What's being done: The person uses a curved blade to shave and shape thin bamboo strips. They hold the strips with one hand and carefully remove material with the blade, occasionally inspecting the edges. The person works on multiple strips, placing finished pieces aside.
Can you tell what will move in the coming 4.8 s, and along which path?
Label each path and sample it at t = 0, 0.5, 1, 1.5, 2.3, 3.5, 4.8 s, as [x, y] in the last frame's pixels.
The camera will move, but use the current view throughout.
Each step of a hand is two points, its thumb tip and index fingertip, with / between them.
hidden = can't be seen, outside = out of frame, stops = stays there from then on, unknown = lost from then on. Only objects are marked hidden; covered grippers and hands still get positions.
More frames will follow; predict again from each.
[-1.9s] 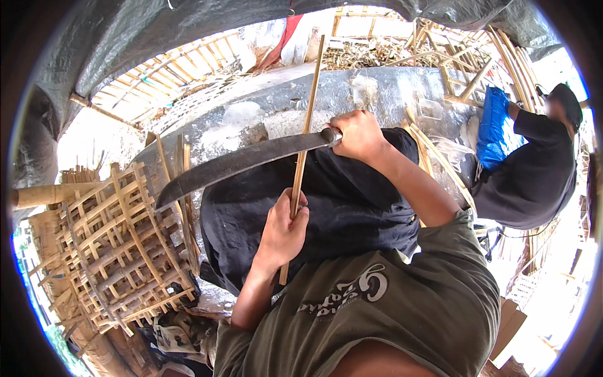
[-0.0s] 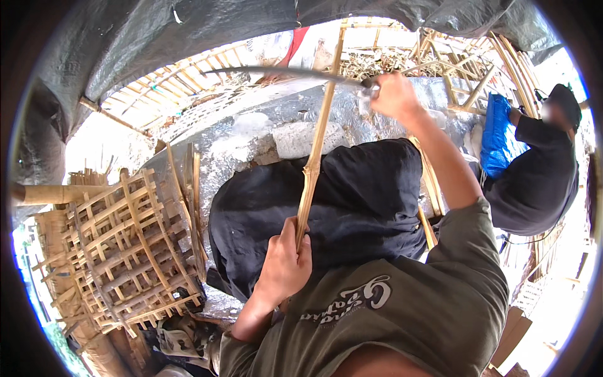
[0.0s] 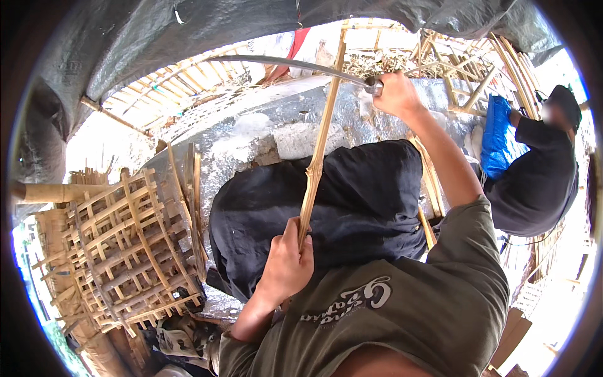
curved machete: [297, 64] [297, 70] [302, 38] [306, 27] [294, 42] [260, 136] [281, 98]
bamboo strip with a knot: [316, 165] [311, 161] [291, 160] [295, 165] [297, 171] [303, 162] [306, 160]
left hand: [307, 236]/[306, 228] [306, 237]/[305, 229] [292, 233]/[294, 223] [299, 224]/[299, 220] [293, 239]/[291, 232] [306, 219]/[290, 214] [298, 225]/[286, 216]
right hand: [375, 97]/[372, 91] [369, 94]/[370, 88] [356, 76]/[364, 74] [350, 80]/[358, 85] [359, 75]/[361, 71] [352, 132]/[353, 125] [377, 90]/[378, 83]

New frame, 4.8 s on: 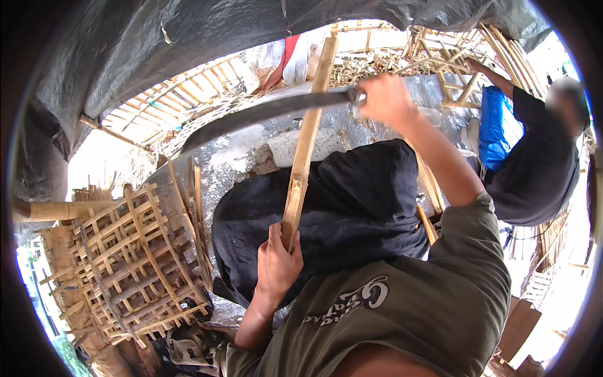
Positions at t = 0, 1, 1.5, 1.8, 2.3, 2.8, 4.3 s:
curved machete: [273, 109] [297, 79] [304, 74] [337, 51] [332, 55] [297, 101] [322, 63]
bamboo strip with a knot: [301, 170] [308, 177] [309, 184] [311, 187] [297, 177] [297, 182] [282, 195]
left hand: [296, 233]/[284, 225] [296, 242]/[289, 228] [295, 247]/[288, 231] [291, 247]/[285, 235] [288, 226]/[274, 228] [284, 229]/[272, 230] [244, 221]/[232, 219]
right hand: [367, 94]/[368, 88] [372, 97]/[374, 92] [381, 91]/[385, 85] [393, 86]/[397, 81] [388, 99]/[393, 97] [375, 109]/[378, 103] [373, 111]/[372, 103]

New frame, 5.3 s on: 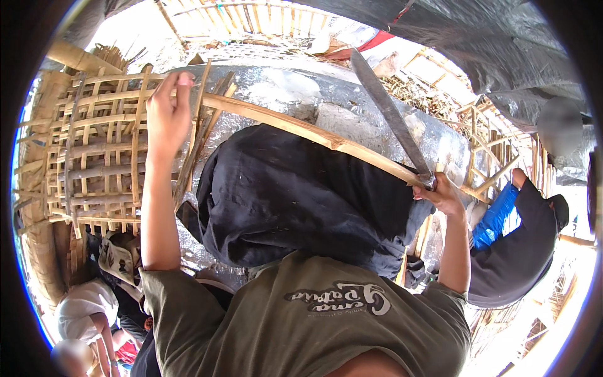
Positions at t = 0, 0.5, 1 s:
curved machete: [393, 117] [403, 118] [420, 125]
bamboo strip with a knot: [330, 140] [337, 132] [350, 159]
left hand: [196, 78]/[196, 79] [213, 87]/[246, 101] [245, 127]/[255, 156]
right hand: [413, 189]/[415, 185] [418, 186]/[423, 179] [433, 187]/[436, 179]

